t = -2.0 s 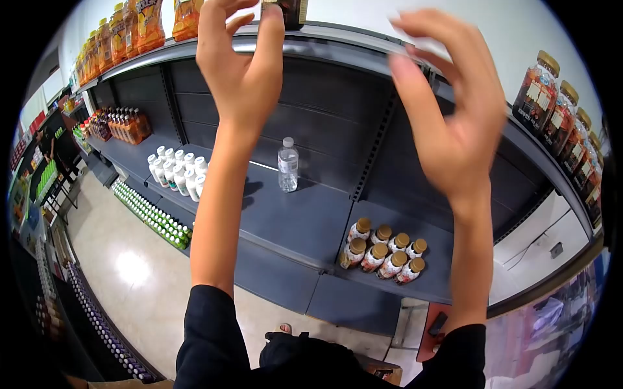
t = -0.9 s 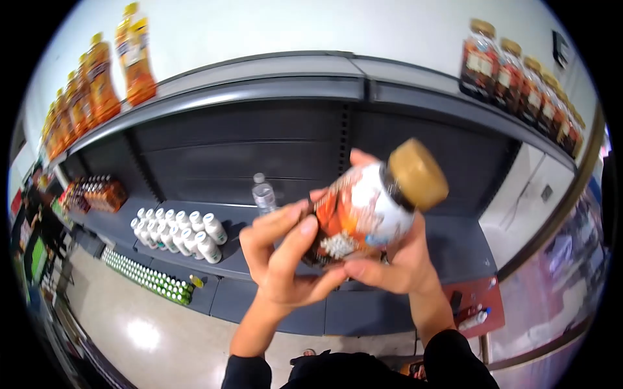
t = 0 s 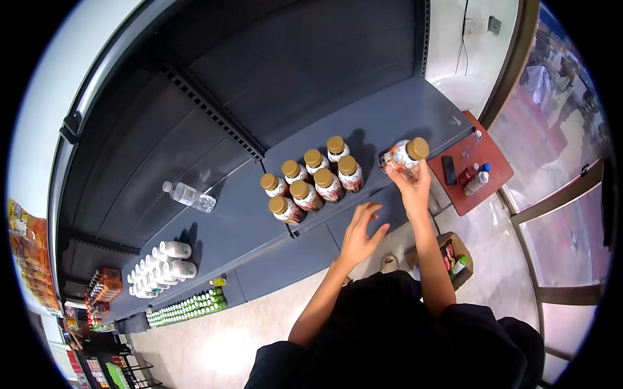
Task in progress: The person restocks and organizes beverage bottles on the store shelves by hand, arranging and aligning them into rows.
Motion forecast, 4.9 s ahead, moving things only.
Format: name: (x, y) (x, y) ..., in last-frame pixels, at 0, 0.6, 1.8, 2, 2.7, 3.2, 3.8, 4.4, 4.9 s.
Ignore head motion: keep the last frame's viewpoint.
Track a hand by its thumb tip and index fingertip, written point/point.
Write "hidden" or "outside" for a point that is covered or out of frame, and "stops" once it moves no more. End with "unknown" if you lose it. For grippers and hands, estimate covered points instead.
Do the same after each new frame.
gold-capped black coffee bottle: (402, 156) (363, 146) (357, 139) stops
gold-capped black coffee bottle: hidden hidden hidden hidden hidden hidden (414, 187) (377, 167) (370, 160)
left hand: (386, 227)/(379, 205) (394, 194)/(373, 166) (404, 189)/(402, 167) (379, 145)/(377, 102) unknown
right hand: (388, 168)/(402, 148) (359, 159)/(363, 135) (407, 105)/(411, 96) (431, 31)/(430, 15) unknown

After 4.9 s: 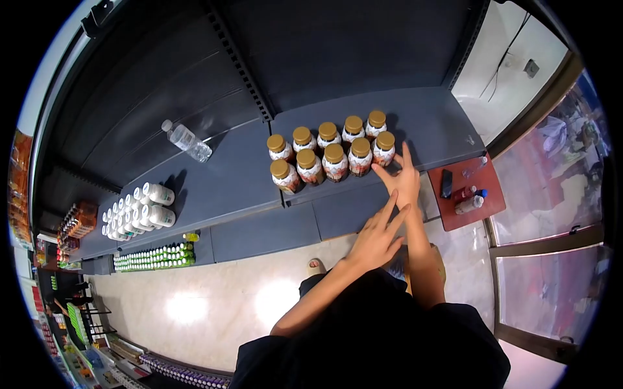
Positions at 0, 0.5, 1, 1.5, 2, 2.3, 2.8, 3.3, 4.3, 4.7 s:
gold-capped black coffee bottle: hidden hidden hidden hidden hidden (481, 97) (409, 123) (395, 126) stops
left hand: (401, 239)/(407, 205) (400, 193)/(414, 173) unknown
right hand: (376, 166)/(402, 143) (432, 140)/(453, 124) unknown

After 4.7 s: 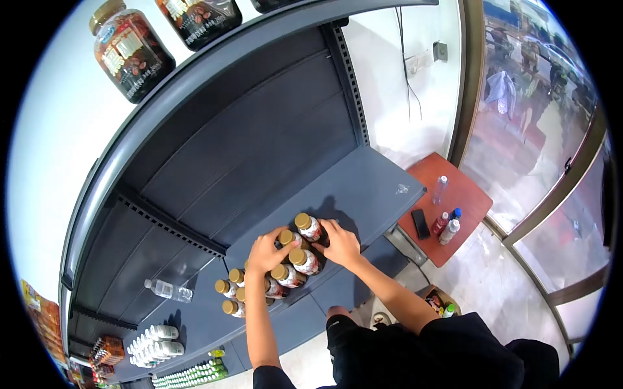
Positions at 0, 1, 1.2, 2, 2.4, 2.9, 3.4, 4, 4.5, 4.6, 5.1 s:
gold-capped black coffee bottle: (132, 53) (132, 53) (127, 46) (348, 294) (351, 292) (332, 267) (323, 249) stops
left hand: (298, 243)/(286, 229) (91, 85)/(53, 72) (133, 67)/(102, 60) (328, 318)/(294, 298) (350, 312)/(322, 294) (336, 288)/(328, 283) (354, 282)/(334, 264) (349, 285)/(335, 271) (376, 302)/(373, 293) (380, 306)/(377, 295) (379, 322)/(379, 310)
right hand: (314, 244)/(321, 220) (150, 95)/(149, 51) (144, 83)/(160, 40) (335, 324)/(339, 250) (353, 312)/(349, 282) (333, 280)/(333, 260) (326, 263)/(328, 240) (330, 262)/(332, 239) (332, 263)/(334, 240) stops

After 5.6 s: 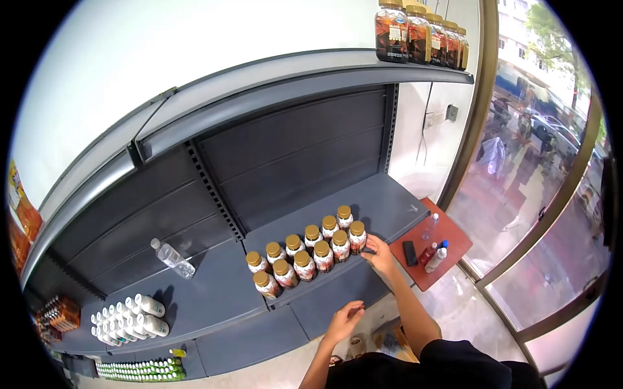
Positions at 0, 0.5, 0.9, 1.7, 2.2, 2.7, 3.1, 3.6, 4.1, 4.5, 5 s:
gold-capped black coffee bottle: (391, 32) (391, 32) (391, 32) (390, 28) (407, 57) (439, 107) (386, 177) (359, 212) stops
left hand: (363, 311)/(361, 303) (338, 316)/(337, 309) (364, 300)/(363, 290) (413, 41)/(381, 15) (425, 16)/(400, 29) (486, 115)/(469, 101) (394, 190)/(386, 165) (365, 215)/(360, 205) stops
right hand: (360, 255)/(363, 233) (369, 251)/(365, 233) (370, 244)/(370, 231) (415, 61)/(419, 45) (425, 45)/(412, 41) (439, 125)/(440, 103) (386, 197)/(389, 177) (362, 224)/(363, 209) (362, 225)/(364, 211) (361, 228)/(362, 210) (359, 229)/(364, 205)

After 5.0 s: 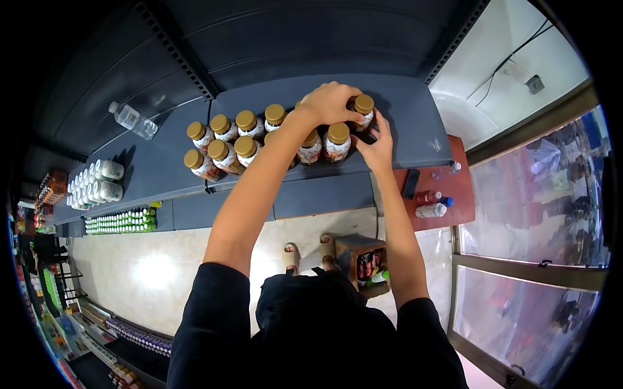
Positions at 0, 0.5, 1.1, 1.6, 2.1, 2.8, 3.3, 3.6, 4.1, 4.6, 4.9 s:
gold-capped black coffee bottle: hidden hidden hidden hidden hidden hidden hidden hidden (595, 226) (350, 246) (350, 218)
left hand: (363, 119)/(359, 101) (380, 110)/(379, 86) unknown
right hand: (349, 135)/(372, 107) (351, 129)/(377, 106) (497, 110)/(508, 93) unknown

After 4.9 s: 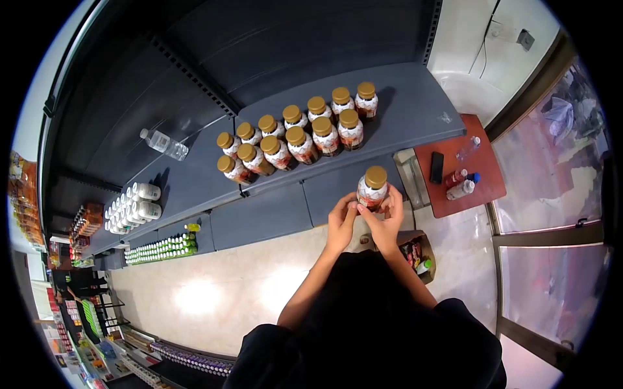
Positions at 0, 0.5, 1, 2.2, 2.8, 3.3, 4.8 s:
gold-capped black coffee bottle: (372, 190) (407, 133) (392, 101) (387, 109) (389, 116) (389, 116) hidden
left hand: (355, 203)/(357, 193) (390, 180)/(379, 148) (383, 167)/(379, 146) (386, 181)/(380, 162) (562, 130)/(581, 107) unknown
right hand: (361, 206)/(386, 182) (389, 152)/(410, 135) (380, 131)/(403, 115) (372, 138)/(393, 115) unknown

